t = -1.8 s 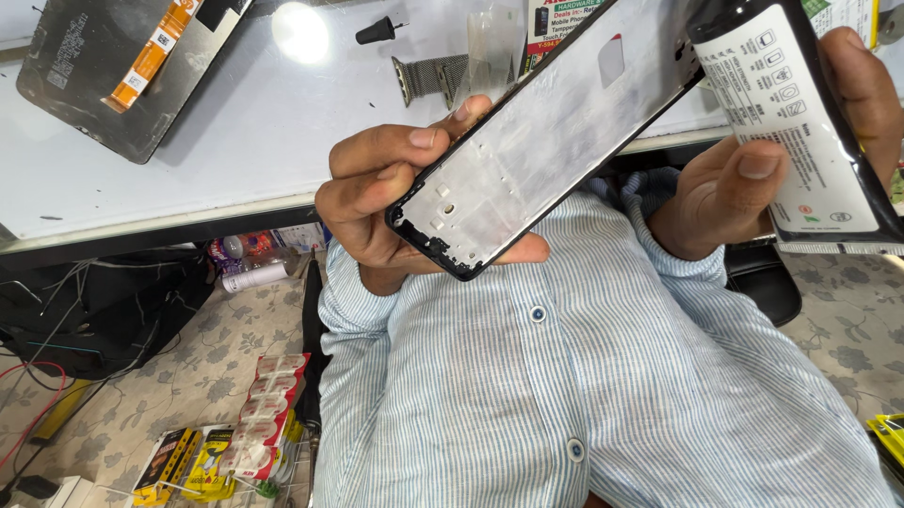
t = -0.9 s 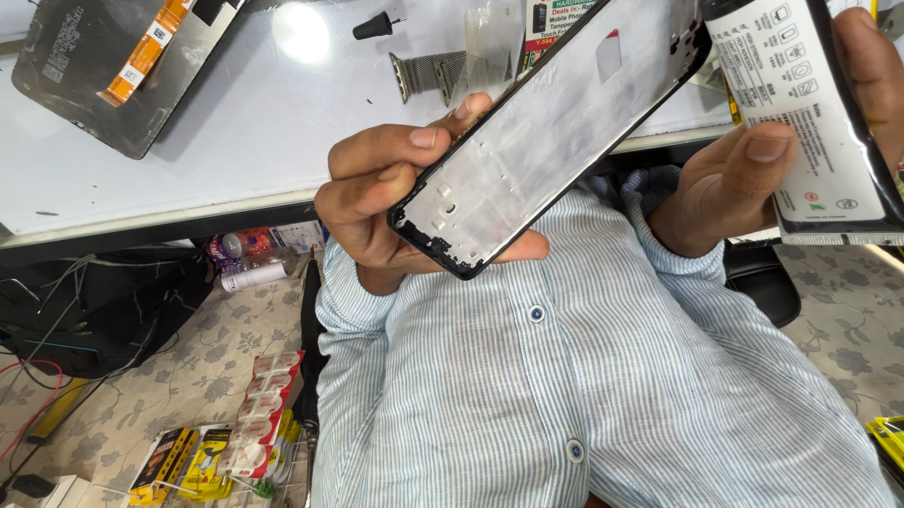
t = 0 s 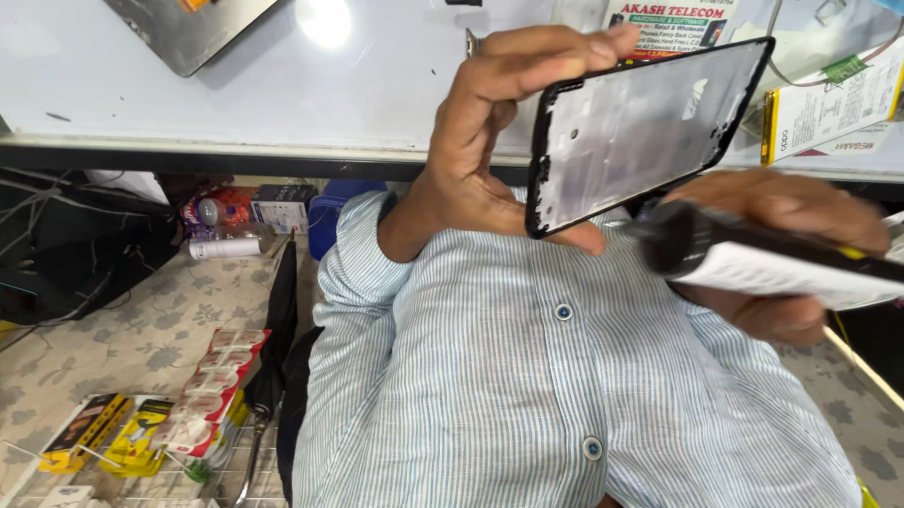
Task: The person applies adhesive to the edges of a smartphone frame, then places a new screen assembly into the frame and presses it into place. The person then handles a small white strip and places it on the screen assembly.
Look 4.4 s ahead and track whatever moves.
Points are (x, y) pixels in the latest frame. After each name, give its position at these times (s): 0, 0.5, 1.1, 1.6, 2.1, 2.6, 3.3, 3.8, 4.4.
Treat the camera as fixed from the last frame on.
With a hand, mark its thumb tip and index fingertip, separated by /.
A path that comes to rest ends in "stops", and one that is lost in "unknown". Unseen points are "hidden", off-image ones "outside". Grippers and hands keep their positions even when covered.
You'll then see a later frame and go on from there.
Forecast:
black smartphone frame with silver inner plate: (647, 134) (622, 144) (620, 142) (617, 140) (612, 141) stops
black adhesive tube with white label: (784, 261) (722, 260) (724, 258) (721, 257) (713, 258) stops
left hand: (590, 252)/(566, 72) (581, 250)/(547, 79) (579, 252)/(543, 88) (578, 253)/(545, 88) (571, 257)/(536, 94) (567, 260)/(532, 92) (574, 250)/(536, 92) (571, 244)/(537, 95) (563, 246)/(537, 107)
right hand: (804, 303)/(788, 215) (718, 286)/(697, 202) (719, 281)/(698, 201) (717, 282)/(691, 203) (717, 279)/(680, 206) (713, 283)/(684, 206) (709, 288)/(677, 218) (709, 288)/(674, 217) (726, 300)/(683, 228)

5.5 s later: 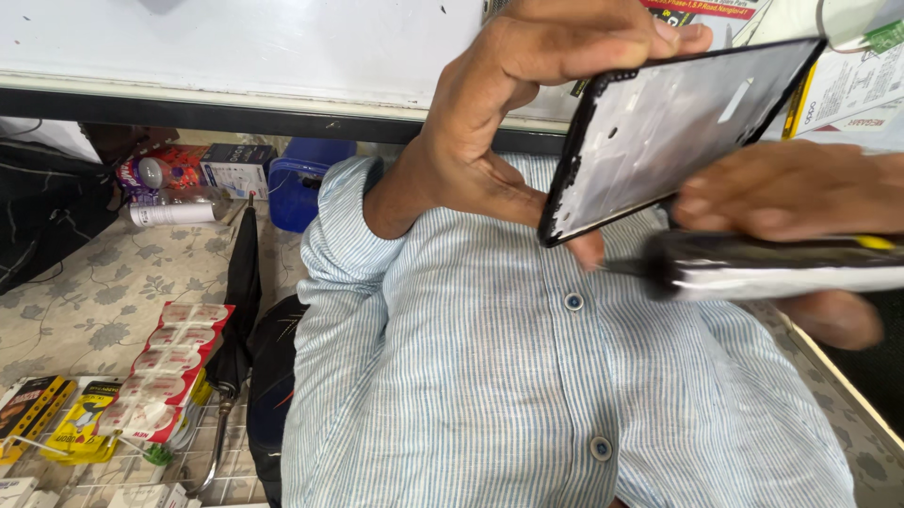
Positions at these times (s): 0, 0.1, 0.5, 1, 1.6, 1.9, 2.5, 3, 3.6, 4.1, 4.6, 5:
black smartphone frame with silver inner plate: (675, 130) (645, 143) (598, 138) (563, 130) (574, 121) (572, 123) (570, 124) (572, 123) (579, 126) (592, 135) stops
black adhesive tube with white label: (791, 265) (833, 299) (820, 242) (773, 138) (769, 128) (770, 123) (763, 125) (766, 124) (759, 147) stops
left hand: (583, 248)/(618, 46) (557, 264)/(605, 27) (464, 101)/outside (495, 24)/(634, 5) (507, 28)/outside (505, 29)/outside (503, 37)/(650, 2) (507, 38)/outside (509, 19)/(674, 5) (515, 12)/outside (513, 16)/outside (517, 18)/outside
right hand: (812, 296)/(754, 220) (872, 314)/(796, 231) (862, 312)/(807, 207) (774, 215)/(857, 61) (749, 204)/(833, 69) (743, 201)/(828, 57) (751, 203)/(834, 56) (750, 207)/(821, 62) (742, 217)/(815, 74) (731, 186)/(794, 52) (726, 179)/(778, 43) (727, 189)/(781, 52)

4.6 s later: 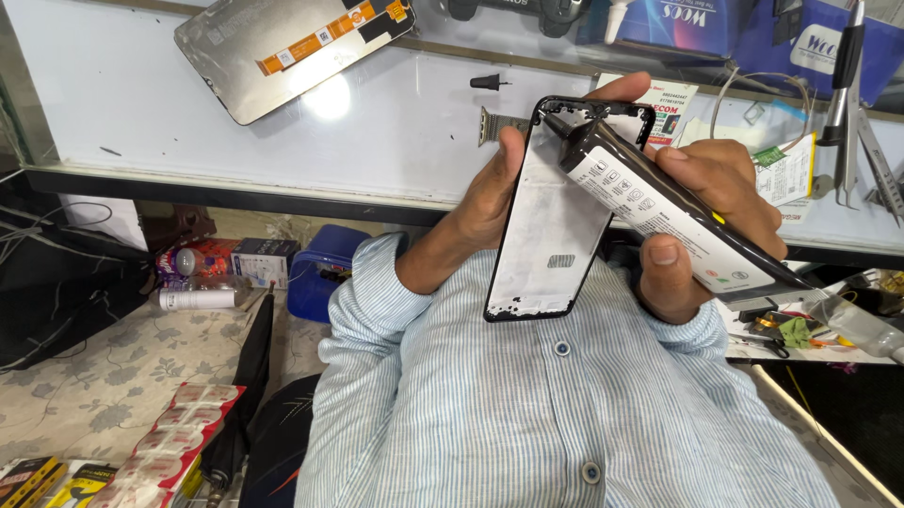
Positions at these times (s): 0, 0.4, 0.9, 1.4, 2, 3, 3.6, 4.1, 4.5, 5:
black smartphone frame with silver inner plate: (561, 209) (562, 209) (561, 209) (558, 207) (565, 205) (563, 201) (560, 196) (561, 186) (561, 179) (560, 174)
black adhesive tube with white label: (672, 216) (676, 220) (669, 225) (669, 227) (665, 233) (659, 252) (651, 260) (642, 266) (634, 270) (629, 279)
left hand: (503, 136)/(625, 100) (506, 137)/(631, 100) (504, 141)/(626, 100) (501, 140)/(624, 100) (504, 133)/(632, 96) (497, 137)/(625, 90) (490, 132)/(619, 79) (489, 114)/(614, 84) (489, 107)/(611, 99) (484, 105)/(608, 94)
right hand: (652, 236)/(675, 152) (655, 242)/(680, 157) (651, 244)/(675, 163) (653, 251)/(674, 171) (652, 256)/(668, 173) (640, 268)/(651, 197) (632, 282)/(640, 211) (621, 295)/(631, 223) (617, 292)/(623, 229) (608, 296)/(618, 235)

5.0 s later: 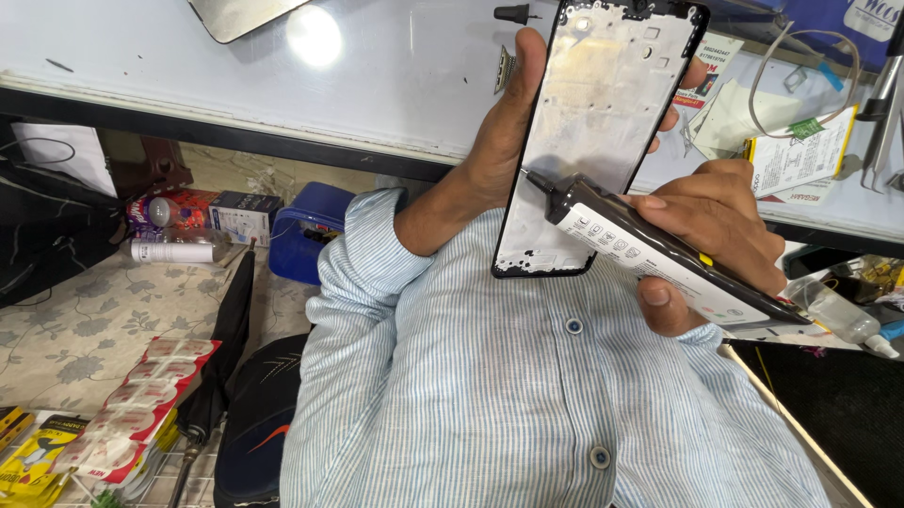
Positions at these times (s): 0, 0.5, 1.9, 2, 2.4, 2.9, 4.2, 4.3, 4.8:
black smartphone frame with silver inner plate: (592, 135) (593, 128) (578, 112) (578, 110) (576, 108) (577, 109) (477, 101) (500, 101) (524, 140)
black adhesive tube with white label: (662, 255) (657, 265) (642, 284) (643, 284) (638, 289) (637, 299) (827, 229) (816, 194) (720, 145)
left hand: (517, 46)/(656, 46) (519, 39)/(659, 31) (522, 34)/(637, 22) (525, 39)/(640, 25) (532, 42)/(635, 33) (530, 49)/(622, 39) (367, 139)/(414, 21) (420, 201)/(411, 39) (513, 263)/(442, 135)
right hand: (638, 272)/(654, 207) (633, 279)/(650, 213) (612, 299)/(617, 233) (612, 302)/(615, 238) (608, 311)/(612, 247) (605, 320)/(605, 258) (885, 263)/(819, 209) (873, 228)/(805, 169) (720, 156)/(735, 101)

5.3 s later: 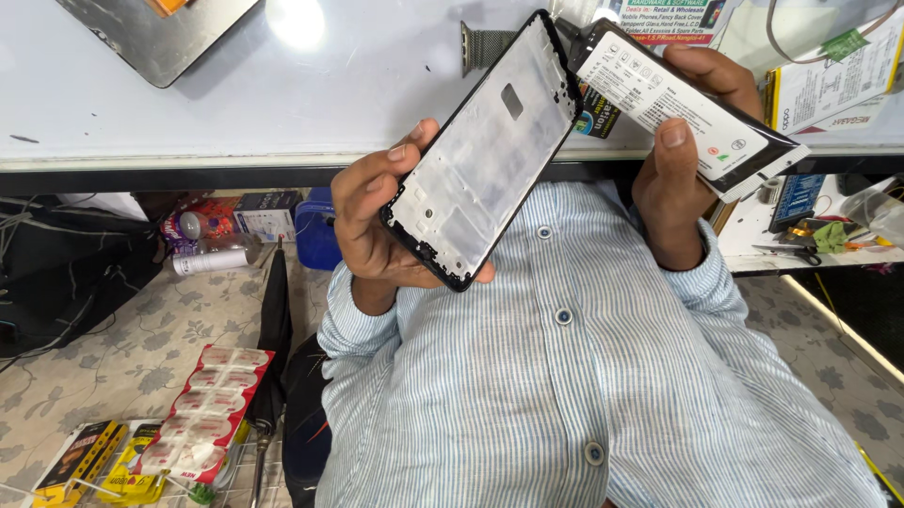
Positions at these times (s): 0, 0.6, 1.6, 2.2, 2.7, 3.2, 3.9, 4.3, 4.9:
black smartphone frame with silver inner plate: (483, 150) (487, 153) (525, 163) (534, 163) (548, 184) (548, 200) (543, 200) (542, 191) (538, 179)
black adhesive tube with white label: (681, 107) (674, 105) (679, 124) (684, 127) (687, 150) (682, 170) (667, 173) (678, 174) (673, 168)
left hand: (495, 281)/(392, 182) (500, 282)/(396, 195) (547, 283)/(473, 237) (559, 279)/(493, 247) (548, 296)/(505, 258) (550, 286)/(504, 250) (547, 284)/(505, 250) (542, 289)/(499, 251) (554, 285)/(501, 260)
right hand: (675, 124)/(691, 58) (663, 120)/(686, 54) (672, 137)/(693, 74) (677, 139)/(695, 87) (666, 145)/(676, 91) (661, 150)/(674, 92) (648, 158)/(661, 109) (654, 165)/(664, 122) (658, 161)/(669, 117)

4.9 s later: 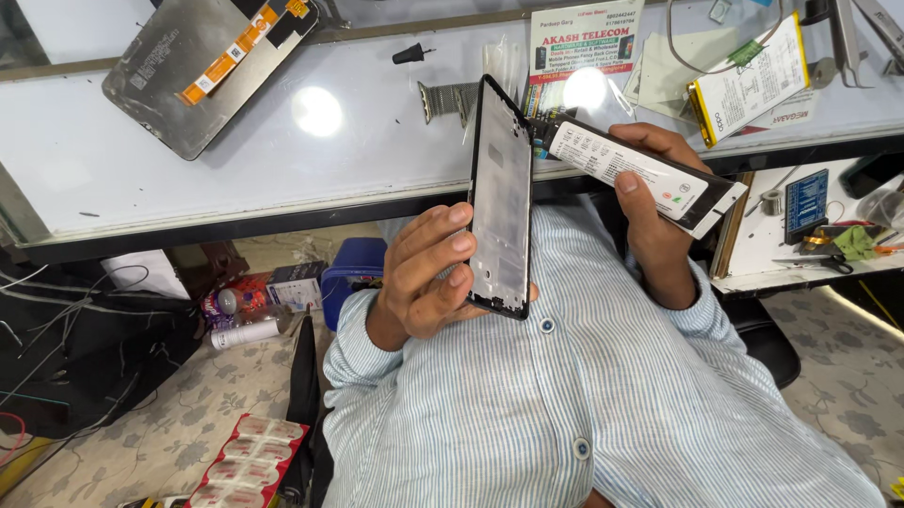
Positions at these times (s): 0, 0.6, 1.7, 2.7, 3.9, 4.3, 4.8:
black smartphone frame with silver inner plate: (501, 198) (512, 190) (522, 189) (499, 180) (496, 113) stops
black adhesive tube with white label: (638, 175) (646, 168) (653, 169) (696, 170) (747, 80) (709, 78) (717, 82)
small black conical cap with pin: (410, 55) (410, 55) (410, 55) (410, 55) (410, 55) (410, 55) (416, 18)
left hand: (539, 296)/(469, 270) (530, 281)/(486, 276) (521, 288)/(514, 292) (521, 291)/(430, 264) (464, 205)/(383, 91) (411, 66)/(402, 17) (405, 24)/(393, 11)
right hand: (621, 170)/(626, 130) (628, 165)/(631, 135) (634, 161)/(637, 136) (730, 173)/(683, 133) (808, 59)/(718, 77) (774, 53)/(684, 72) (780, 52)/(688, 73)

